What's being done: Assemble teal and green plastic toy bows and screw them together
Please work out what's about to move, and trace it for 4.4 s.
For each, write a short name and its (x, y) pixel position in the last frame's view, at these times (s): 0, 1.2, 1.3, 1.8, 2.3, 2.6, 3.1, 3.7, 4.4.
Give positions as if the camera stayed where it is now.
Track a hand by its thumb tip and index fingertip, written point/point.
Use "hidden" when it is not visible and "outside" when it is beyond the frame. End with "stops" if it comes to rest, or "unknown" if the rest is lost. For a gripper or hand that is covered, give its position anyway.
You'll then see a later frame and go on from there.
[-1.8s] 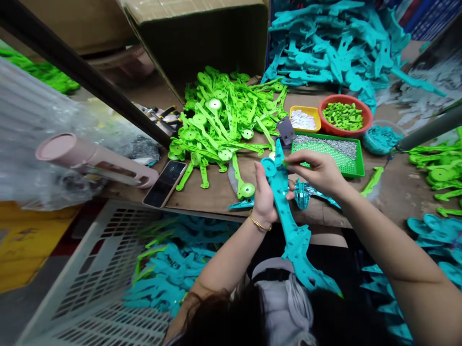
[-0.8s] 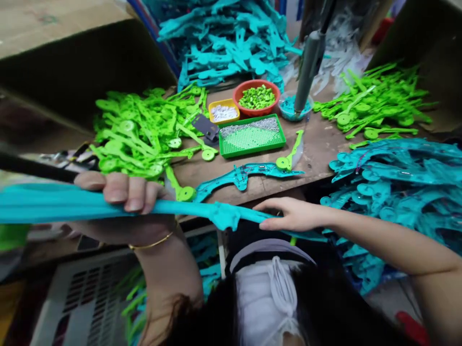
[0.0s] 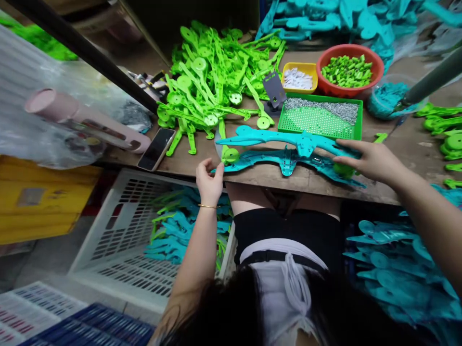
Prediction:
teal bow cover shell: (305, 143) (287, 159) (286, 155) (286, 155) (296, 150) (302, 147) (311, 144) (319, 143) (317, 143)
teal bow base with green limbs: (287, 161) (287, 161) (287, 163) (279, 163) (278, 159) (283, 155) (288, 151) (295, 150) (293, 150)
left hand: (221, 165)/(212, 161) (211, 150)/(206, 141) (232, 138)/(231, 129) (339, 156)/(324, 159) (336, 163)/(321, 164) (334, 164)/(319, 165) (342, 160)/(320, 166) (342, 165)/(326, 167) (346, 164)/(327, 167)
right hand: (333, 159)/(336, 144) (314, 170)/(316, 153) (313, 170)/(314, 153) (363, 170)/(367, 171) (360, 174)/(352, 188) (361, 176)/(355, 188) (366, 174)/(356, 183) (361, 182)/(353, 185) (366, 186)/(357, 188)

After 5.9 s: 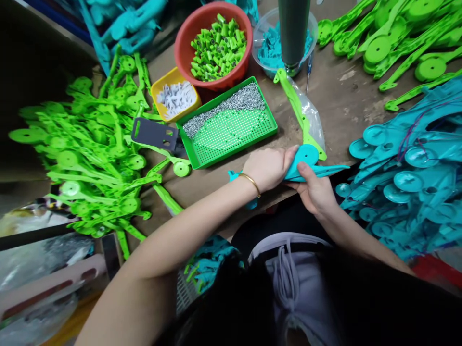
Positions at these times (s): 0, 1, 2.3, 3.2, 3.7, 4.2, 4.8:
teal bow cover shell: (244, 185) (253, 181) (278, 168) (250, 174) (247, 177) (247, 177) (250, 172)
teal bow base with green limbs: (244, 187) (254, 184) (279, 170) (251, 177) (248, 180) (248, 179) (251, 175)
left hand: (295, 154)/(284, 160) (236, 184)/(230, 199) (252, 178)/(241, 193) (213, 185)/(214, 199) (209, 185)/(211, 202) (211, 185)/(212, 201) (215, 185)/(213, 198)
right hand: (302, 163)/(300, 157) (308, 156)/(305, 157) (206, 254)/(215, 248) (320, 43)/(317, 37) unknown

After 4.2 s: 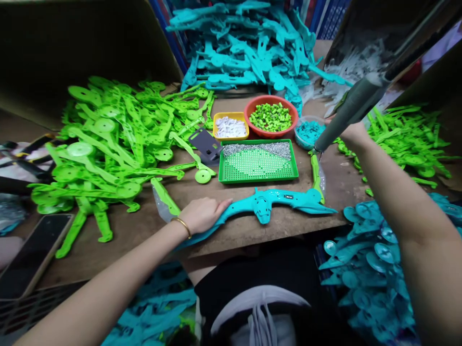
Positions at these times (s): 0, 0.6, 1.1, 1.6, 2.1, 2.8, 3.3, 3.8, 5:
teal bow cover shell: (261, 205) (263, 205) (263, 207) (261, 210) (262, 208) (255, 204) (255, 203) (257, 204) (278, 201)
teal bow base with green limbs: (261, 208) (264, 207) (263, 209) (261, 212) (262, 211) (256, 207) (255, 206) (257, 206) (278, 203)
grey electric screwdriver: (350, 111) (350, 111) (350, 111) (350, 111) (350, 111) (301, 136) (323, 133) (339, 159) (264, 124)
left hand: (232, 200)/(216, 217) (232, 202)/(216, 215) (233, 203)/(216, 215) (234, 203)/(216, 216) (233, 200)/(218, 214) (231, 198)/(216, 214) (231, 198)/(216, 214) (231, 198)/(214, 215) (195, 187)/(187, 186)
right hand: (327, 122)/(327, 123) (286, 193)/(286, 192) (287, 201)/(285, 201) (285, 202)/(278, 187) (311, 160)/(317, 158) (270, 140)/(275, 135) (283, 143)/(289, 133) (293, 165)/(303, 146) (231, 139)/(237, 137)

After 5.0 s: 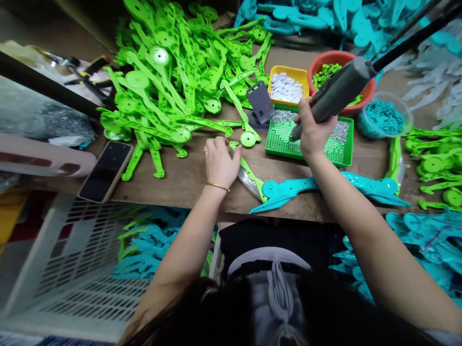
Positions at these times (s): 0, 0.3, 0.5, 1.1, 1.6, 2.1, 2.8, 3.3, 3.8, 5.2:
teal bow cover shell: (328, 186) (327, 186) (329, 191) (326, 193) (331, 191) (330, 186) (339, 188) (339, 189) (328, 181) (332, 186)
teal bow base with green limbs: (328, 188) (327, 187) (329, 193) (326, 195) (332, 193) (331, 188) (339, 190) (339, 191) (328, 184) (332, 188)
grey electric screwdriver: (338, 93) (335, 95) (348, 78) (256, 92) (310, 80) (337, 101) (320, 126) (296, 142) (346, 100) (318, 155)
left hand: (241, 148)/(233, 145) (240, 152)/(228, 136) (247, 152)/(241, 142) (257, 152)/(253, 150) (251, 148)/(246, 145) (258, 163)/(249, 155) (270, 179)/(258, 170) (271, 178)/(257, 170) (273, 186)/(257, 166) (274, 182)/(259, 167)
right hand: (301, 103)/(303, 102) (303, 99)/(312, 100) (302, 86)/(315, 84) (233, 112)/(241, 113) (284, 86)/(295, 90) (306, 105)/(312, 103) (286, 131)/(299, 111) (252, 160)/(262, 147) (313, 105)/(324, 103) (274, 164)/(289, 140)

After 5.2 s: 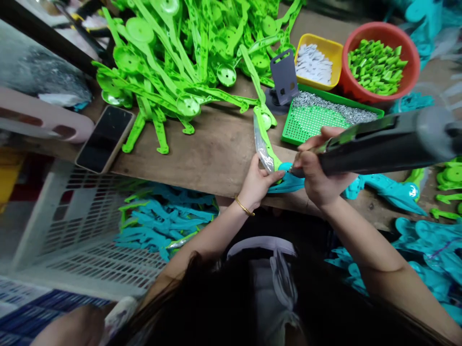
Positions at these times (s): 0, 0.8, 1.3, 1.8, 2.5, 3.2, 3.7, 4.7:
grey electric screwdriver: (383, 146) (418, 90) (371, 160) (386, 125) (402, 96) (389, 133) (373, 179) (428, 90)
left hand: (291, 173)/(273, 154) (288, 170)/(272, 156) (284, 167)/(272, 157) (282, 167)/(272, 159) (275, 192)/(270, 187) (274, 191)/(269, 189) (275, 190)/(267, 184) (303, 191)/(292, 172)
right hand: (303, 152)/(325, 125) (369, 88)/(381, 85) (301, 166)/(322, 138) (308, 136)/(330, 109) (358, 91)/(383, 87) unknown

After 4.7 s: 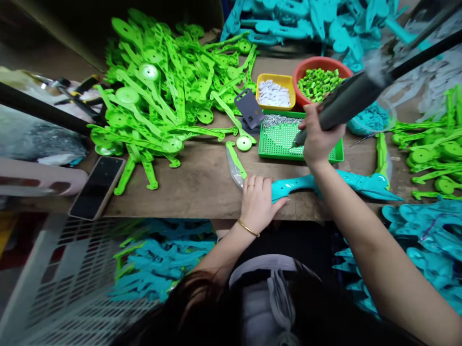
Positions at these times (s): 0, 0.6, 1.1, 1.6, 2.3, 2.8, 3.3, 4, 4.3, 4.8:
teal bow cover shell: (323, 183) (317, 185) (306, 177) (306, 176) (303, 179) (297, 177) (297, 177) (295, 178) (296, 177) (299, 177)
teal bow base with green limbs: (323, 185) (317, 187) (306, 179) (307, 179) (304, 181) (297, 180) (297, 180) (295, 181) (296, 180) (299, 179)
grey electric screwdriver: (348, 100) (328, 157) (354, 105) (355, 106) (334, 150) (349, 105) (366, 107) (342, 138) (370, 110) (358, 115)
left hand: (287, 198)/(273, 182) (283, 193)/(272, 183) (282, 194)/(271, 175) (282, 186)/(274, 181) (280, 183)/(277, 178) (283, 183)/(281, 175) (283, 182)/(280, 175) (283, 181)/(283, 173) (283, 182)/(280, 175) (306, 195)/(291, 163)
right hand: (312, 104)/(321, 107) (275, 174)/(288, 156) (312, 107)/(316, 106) (320, 109)/(329, 104) (280, 162)/(289, 141) (310, 113)/(314, 111) (323, 113)/(333, 102) (293, 151)/(310, 132) (327, 114)/(338, 100) (319, 118)/(334, 105)

